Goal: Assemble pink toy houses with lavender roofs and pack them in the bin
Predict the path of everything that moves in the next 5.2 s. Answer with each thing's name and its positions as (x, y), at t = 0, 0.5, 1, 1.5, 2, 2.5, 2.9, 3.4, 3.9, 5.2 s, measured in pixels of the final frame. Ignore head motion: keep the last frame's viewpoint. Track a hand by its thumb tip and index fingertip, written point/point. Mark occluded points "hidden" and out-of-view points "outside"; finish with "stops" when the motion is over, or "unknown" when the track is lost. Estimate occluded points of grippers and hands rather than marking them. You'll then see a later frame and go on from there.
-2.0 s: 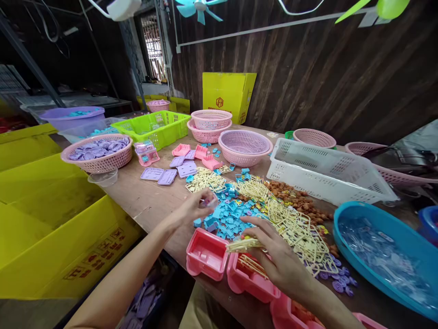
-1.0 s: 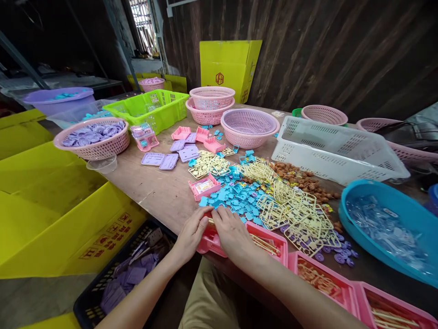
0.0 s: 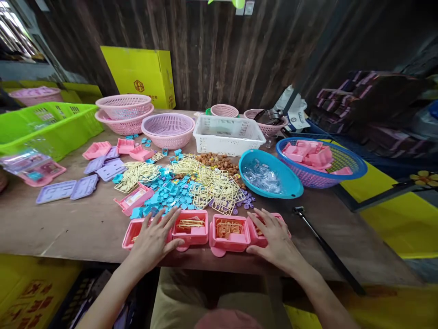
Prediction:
pink toy house body: (136, 235) (150, 231) stops
pink toy house body: (190, 228) (190, 234) (180, 236) stops
lavender roof: (111, 169) (111, 169) (111, 169) (111, 169) (107, 170) (67, 202) (112, 195) (150, 209) (149, 230) (146, 226)
lavender roof: (85, 186) (85, 186) (85, 186) (77, 185) (67, 211) (52, 221) (88, 217) (81, 218) (119, 214) (182, 225)
left hand: (181, 236)/(181, 211) (190, 242)/(189, 212) (94, 196)/(71, 187) (80, 193)/(85, 200) (56, 213)/(68, 216) (40, 219)/(58, 216) (91, 225)/(104, 225) (73, 233)/(79, 229) (109, 228)/(111, 220) (179, 242)/(180, 200)
right hand: (249, 244)/(247, 214) (245, 235)/(243, 215) (210, 202)/(204, 186) (118, 174)/(111, 167) (98, 182)/(92, 175) (83, 215)/(45, 231) (103, 220)/(110, 200) (140, 228)/(147, 201) (152, 237)/(144, 211) (181, 245)/(176, 210)

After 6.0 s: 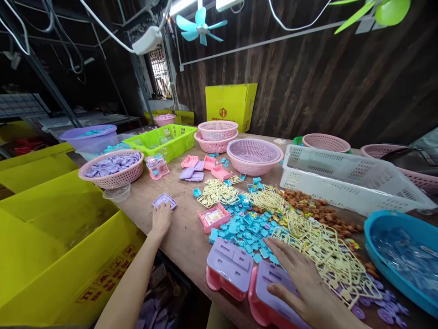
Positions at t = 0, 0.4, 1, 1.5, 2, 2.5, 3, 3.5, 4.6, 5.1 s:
lavender roof: (164, 202) (242, 226) outside outside outside outside outside outside outside outside
lavender roof: (187, 173) (187, 173) (190, 170) (268, 237) outside outside outside outside outside outside
left hand: (172, 209)/(174, 206) (229, 212)/(227, 218) (188, 177)/(188, 177) (271, 232)/(261, 229) (336, 305)/(334, 295) outside/(354, 315) outside outside outside outside
right hand: (268, 280)/(265, 241) (247, 236)/(245, 201) outside/(409, 286) outside outside outside outside outside (427, 278)/(423, 266) outside

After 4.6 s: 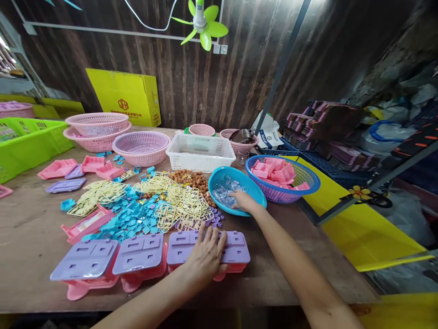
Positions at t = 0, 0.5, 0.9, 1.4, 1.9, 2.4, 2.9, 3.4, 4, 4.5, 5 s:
pink toy house body: (234, 266) (228, 256) (231, 255) (230, 253) (224, 252) (224, 266) (225, 277) stops
lavender roof: (234, 247) (232, 232) (232, 231) (234, 232) (232, 232) (235, 238) (232, 252) stops
clear plastic door: hidden (263, 224) (257, 250) (250, 246) (244, 248) (257, 265) (252, 283) stops
clear plastic door: hidden hidden hidden hidden hidden hidden hidden hidden (264, 213) (264, 242) (277, 251)
left hand: (229, 266)/(226, 233) (232, 246)/(228, 227) (230, 240)/(227, 233) (231, 242)/(228, 233) (232, 244)/(225, 239) (237, 254)/(231, 235) (240, 228)/(233, 220) (235, 198)/(236, 202) (235, 222)/(237, 222) (238, 262)/(241, 240) (233, 268)/(235, 224)
right hand: (228, 194)/(229, 189) (259, 212)/(257, 208) (258, 247)/(254, 239) (256, 245)/(252, 239) (249, 247)/(242, 240) (256, 209)/(253, 207) (236, 200)/(238, 196) (238, 203)/(240, 199) (263, 220)/(262, 223) (269, 246)/(261, 233) (286, 248)/(285, 246)

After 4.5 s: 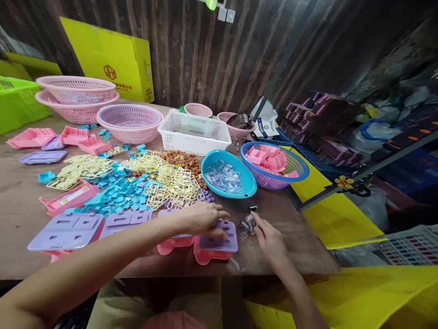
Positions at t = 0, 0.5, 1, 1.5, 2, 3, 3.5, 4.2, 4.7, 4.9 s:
pink toy house body: (125, 249) (125, 249) (125, 249) (125, 249) (123, 249) (119, 249) (119, 237) (120, 236) (126, 248) (130, 250)
lavender roof: (126, 222) (126, 222) (126, 222) (126, 222) (126, 222) (140, 219) (136, 212) (139, 216) (140, 220) (136, 226)
lavender roof: (174, 222) (174, 222) (183, 220) (182, 218) (184, 220) (183, 227) stops
clear plastic door: (250, 222) (264, 226) (202, 229) (202, 226) (200, 245) (198, 253) stops
clear plastic door: hidden hidden hidden hidden hidden (205, 215) (156, 215) (157, 216) (152, 246) (157, 253)
left hand: (224, 239)/(229, 219) (219, 244)/(225, 205) (187, 225)/(193, 210) (183, 225)/(193, 213) (184, 230)/(193, 209) (152, 228)/(162, 207) (152, 210)/(161, 208) (152, 209)/(160, 210) (153, 226)/(159, 206) (144, 235)/(152, 204)
right hand: (254, 226)/(248, 214) (271, 227)/(269, 226) (204, 226)/(201, 220) (202, 225)/(201, 217) (216, 227)/(214, 214) (205, 220)/(212, 206) (158, 213)/(163, 209) (162, 217)/(161, 213) (227, 203)/(222, 197) (243, 219)/(238, 214)

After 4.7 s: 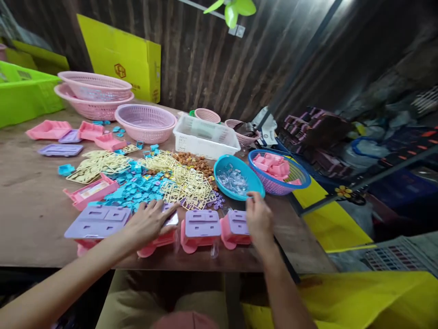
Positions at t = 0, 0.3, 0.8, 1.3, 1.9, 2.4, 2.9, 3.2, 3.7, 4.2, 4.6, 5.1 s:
pink toy house body: (89, 245) (89, 245) (117, 242) (118, 240) (87, 247) (81, 246) (84, 250) (86, 253) (107, 248) (130, 238) stops
lavender roof: (99, 221) (99, 221) (113, 222) (114, 223) (101, 217) (92, 217) (91, 220) (90, 223) (99, 224) (141, 220) stops
clear plastic door: hidden hidden hidden (243, 210) (151, 222) (125, 216) (127, 221) (125, 234) (121, 257) (129, 250) stops
left hand: (176, 223)/(179, 204) (166, 231)/(174, 202) (108, 229)/(121, 205) (113, 227)/(122, 205) (117, 218)/(122, 208) (116, 214)/(122, 211) unknown
right hand: (244, 205)/(238, 199) (253, 221)/(248, 216) (238, 215)/(235, 215) (238, 214)/(237, 213) (155, 215)/(155, 212) (132, 215)/(134, 211) (133, 220)/(133, 218) (121, 232)/(124, 217) (229, 212)/(230, 204) (212, 176)/(209, 171) (196, 167)/(199, 164) (196, 166)/(198, 163)

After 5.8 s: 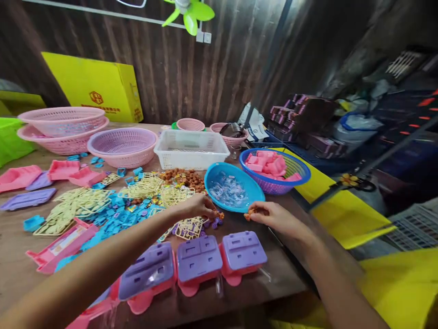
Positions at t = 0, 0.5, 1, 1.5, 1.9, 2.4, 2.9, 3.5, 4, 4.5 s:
pink toy house body: (198, 279) (198, 279) (198, 279) (198, 279) (198, 279) (198, 279) (198, 279) (198, 279) (201, 269) (195, 264)
pink toy house body: (238, 270) (238, 270) (247, 268) (246, 272) (245, 273) (246, 270) (248, 275) (275, 286) (272, 290) (268, 296)
lavender roof: (244, 249) (244, 249) (251, 246) (248, 242) (249, 244) (249, 242) (254, 246) (271, 263) (268, 265) (268, 265)
lavender roof: (198, 257) (198, 257) (198, 257) (198, 257) (198, 257) (198, 257) (198, 257) (198, 257) (205, 237) (202, 233)
small brown toy figure: (249, 215) (260, 240) (282, 248) (262, 265) (260, 264) (258, 263) (259, 276) hidden hidden hidden
small brown toy figure: hidden hidden hidden hidden hidden hidden hidden hidden (224, 274) (207, 250)
bunch of small brown toy figures: (219, 216) hidden hidden hidden hidden hidden (231, 229) stops
left hand: (216, 216)/(215, 220) (225, 232)/(228, 234) (246, 268)/(250, 232) (248, 258)/(249, 235) (246, 260)/(251, 238) (246, 258)/(251, 236) (259, 265)/(250, 240) (281, 295)/(267, 249) (209, 251)/(211, 227) (205, 238)/(206, 221)
right hand: (247, 215)/(246, 217) (259, 241)/(256, 241) (285, 252)/(280, 248) (267, 272)/(254, 272) (263, 275)/(250, 271) (267, 273)/(267, 271) (250, 271)/(255, 259) (265, 242)/(258, 241) (230, 274)/(223, 267) (216, 249)/(206, 245)

